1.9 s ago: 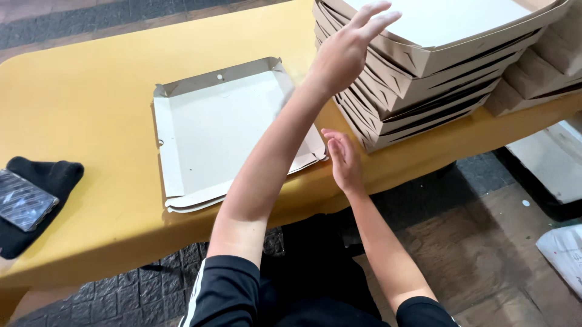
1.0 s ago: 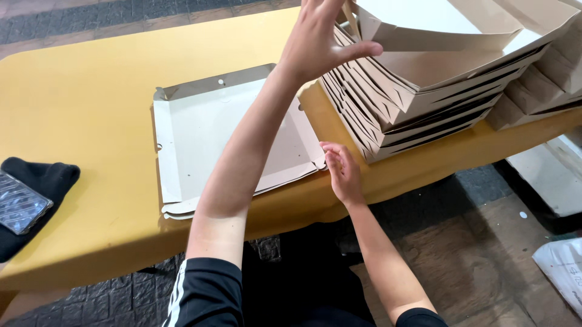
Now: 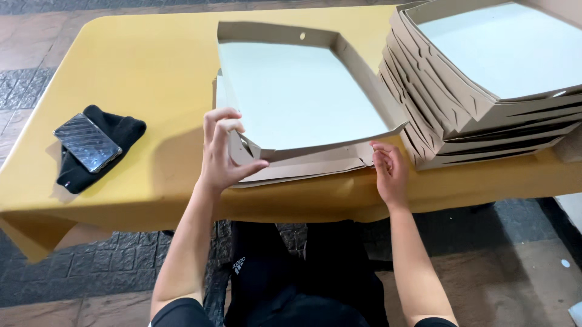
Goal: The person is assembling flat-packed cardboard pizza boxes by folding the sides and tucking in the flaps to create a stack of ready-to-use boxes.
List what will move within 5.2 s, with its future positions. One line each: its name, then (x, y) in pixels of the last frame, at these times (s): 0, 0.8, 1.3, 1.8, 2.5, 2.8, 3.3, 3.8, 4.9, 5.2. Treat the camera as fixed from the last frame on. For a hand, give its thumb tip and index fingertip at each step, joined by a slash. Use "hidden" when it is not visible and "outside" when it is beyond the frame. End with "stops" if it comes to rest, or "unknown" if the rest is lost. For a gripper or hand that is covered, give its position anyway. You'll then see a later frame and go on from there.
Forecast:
cardboard pizza box tray: (300, 91) (284, 119) (289, 116) (286, 119) (285, 118) (283, 119) (279, 120) (281, 119) (281, 141) (290, 136)
left hand: (273, 165)/(240, 132) (236, 177)/(236, 167) (288, 166)/(281, 152) (351, 159)/(351, 153) (336, 157)/(335, 150) (278, 152)/(278, 146) (223, 160)/(229, 161) (231, 154)/(229, 154) (202, 160)/(198, 151) (215, 174)/(209, 165)
right hand: (377, 152)/(375, 147) (367, 160)/(360, 144) (364, 155)/(359, 145) (361, 159)/(359, 151) (367, 155)/(364, 150) (364, 157)/(360, 149) (267, 175)/(259, 165) (241, 178)/(235, 164) (314, 204)/(305, 208) (360, 172)/(356, 166)

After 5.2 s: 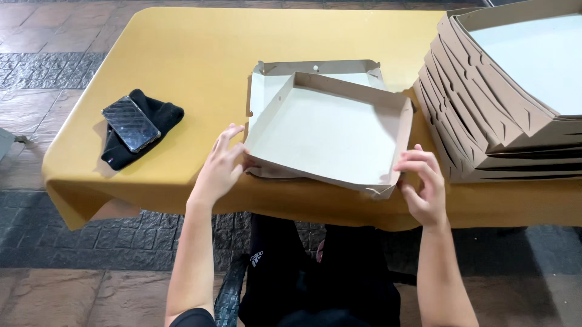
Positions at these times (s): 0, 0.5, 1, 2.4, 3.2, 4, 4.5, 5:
cardboard pizza box tray: (329, 134) (307, 120) (311, 122) (319, 110) (308, 114) (309, 115) (314, 115) (318, 117)
left hand: (250, 164)/(245, 155) (303, 188)/(297, 180) (364, 197)/(371, 178) (374, 155)/(375, 148) (259, 147)/(256, 151) (262, 142)/(259, 141) (293, 158)/(280, 146) (301, 158)/(283, 140)
right hand: (398, 177)/(394, 170) (402, 156)/(407, 145) (378, 159)/(383, 147) (401, 157)/(396, 153) (285, 162)/(282, 151) (271, 176)/(265, 163) (326, 159)/(322, 148) (360, 158)/(367, 143)

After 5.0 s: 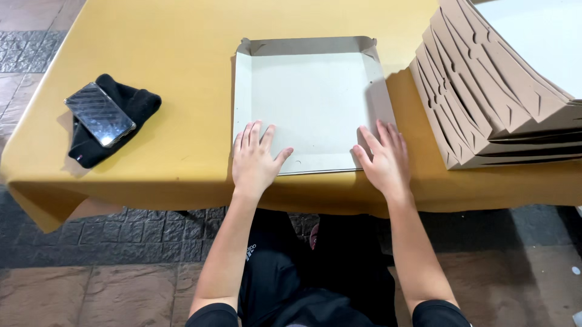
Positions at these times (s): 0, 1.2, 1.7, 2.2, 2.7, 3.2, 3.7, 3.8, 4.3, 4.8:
cardboard pizza box tray: (311, 106) (371, 114) (371, 114) (371, 114) (371, 114) (371, 114) hidden hidden hidden hidden
cardboard pizza box tray: (537, 41) (537, 41) (575, 54) outside (501, 40) (318, 72) (315, 107) (316, 105) (308, 101) (306, 102)
left hand: (293, 150)/(272, 130) (572, 124)/(565, 97) outside/(565, 112) outside (490, 51)/(463, 41) (290, 134)/(277, 127) (286, 166)/(281, 163) (285, 166)/(280, 161) (270, 157)/(272, 154) (352, 155)/(356, 144)
right hand: (355, 147)/(362, 130) (369, 146)/(378, 125) (364, 144)/(376, 122) (361, 148)/(375, 123) (362, 147)/(365, 133) (375, 142)/(391, 122) (415, 135)/(433, 115) (409, 136)/(430, 115) (390, 139)/(391, 128) (393, 140)/(392, 130)

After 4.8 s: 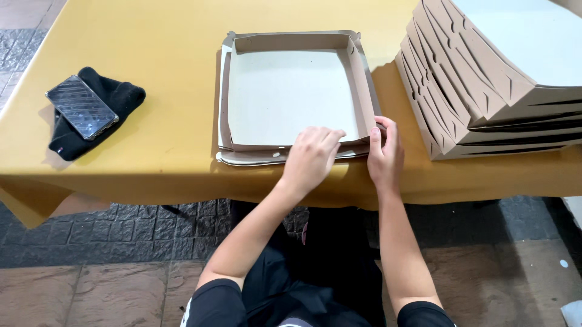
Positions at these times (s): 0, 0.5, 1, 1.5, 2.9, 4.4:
cardboard pizza box tray: (295, 95) (294, 94) (294, 92) (292, 95) (296, 98) (269, 96)
left hand: (337, 145)/(341, 134) (364, 134)/(363, 129) (333, 134)/(334, 125) (224, 129)/(231, 132) (226, 129)/(236, 127) (333, 137)/(321, 137)
right hand: (377, 129)/(376, 119) (371, 129)/(375, 119) (387, 133)/(378, 123) (377, 131)/(374, 125) (389, 135)/(380, 126) (354, 145)/(361, 124)

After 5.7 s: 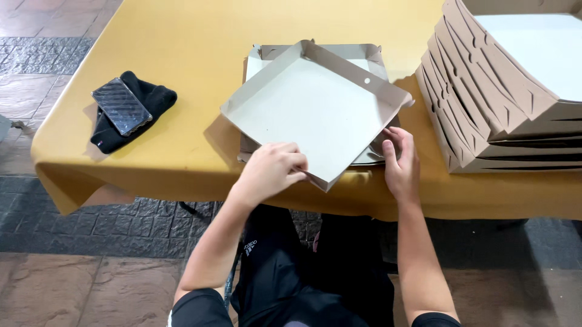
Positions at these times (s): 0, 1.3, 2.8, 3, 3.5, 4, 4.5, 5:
cardboard pizza box tray: (311, 111) (319, 101) (318, 100) (317, 99) (312, 100) stops
left hand: (304, 176)/(301, 170) (372, 148)/(363, 144) (267, 133)/(259, 133) (263, 133)/(255, 132) (283, 140)/(265, 132) (283, 150)/(264, 130) (292, 155)/(265, 128) (287, 168)/(273, 137)
right hand: (388, 142)/(391, 127) (405, 142)/(397, 131) (261, 147)/(256, 141) (262, 150)/(254, 141) (315, 142)/(310, 124) (343, 146)/(349, 128) (349, 140)/(361, 125) (357, 148)/(367, 134)

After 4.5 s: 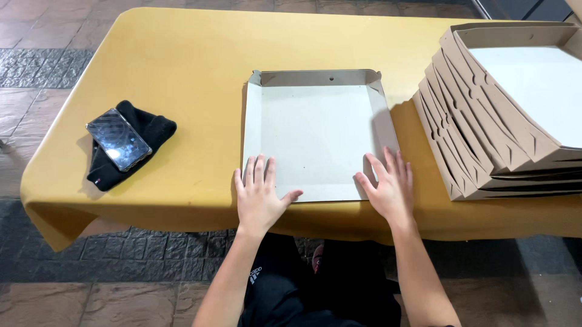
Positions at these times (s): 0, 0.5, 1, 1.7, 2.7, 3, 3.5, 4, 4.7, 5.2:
cardboard pizza box tray: (529, 87) (529, 87) (529, 87) (529, 87) outside outside outside outside outside outside
left hand: (302, 191)/(272, 161) (297, 203)/(280, 170) (296, 199)/(282, 176) (414, 188)/(414, 171) outside outside (551, 127)/(548, 110) (545, 136)/(538, 124) (565, 122)/(576, 83) outside/(580, 86)
right hand: (357, 173)/(367, 156) (365, 180)/(374, 165) (369, 186)/(372, 172) (414, 170)/(411, 171) (409, 175)/(406, 175) (413, 174)/(409, 178) (414, 172)/(408, 175) (412, 171)/(408, 176) (414, 173)/(407, 176) (435, 178)/(429, 175)

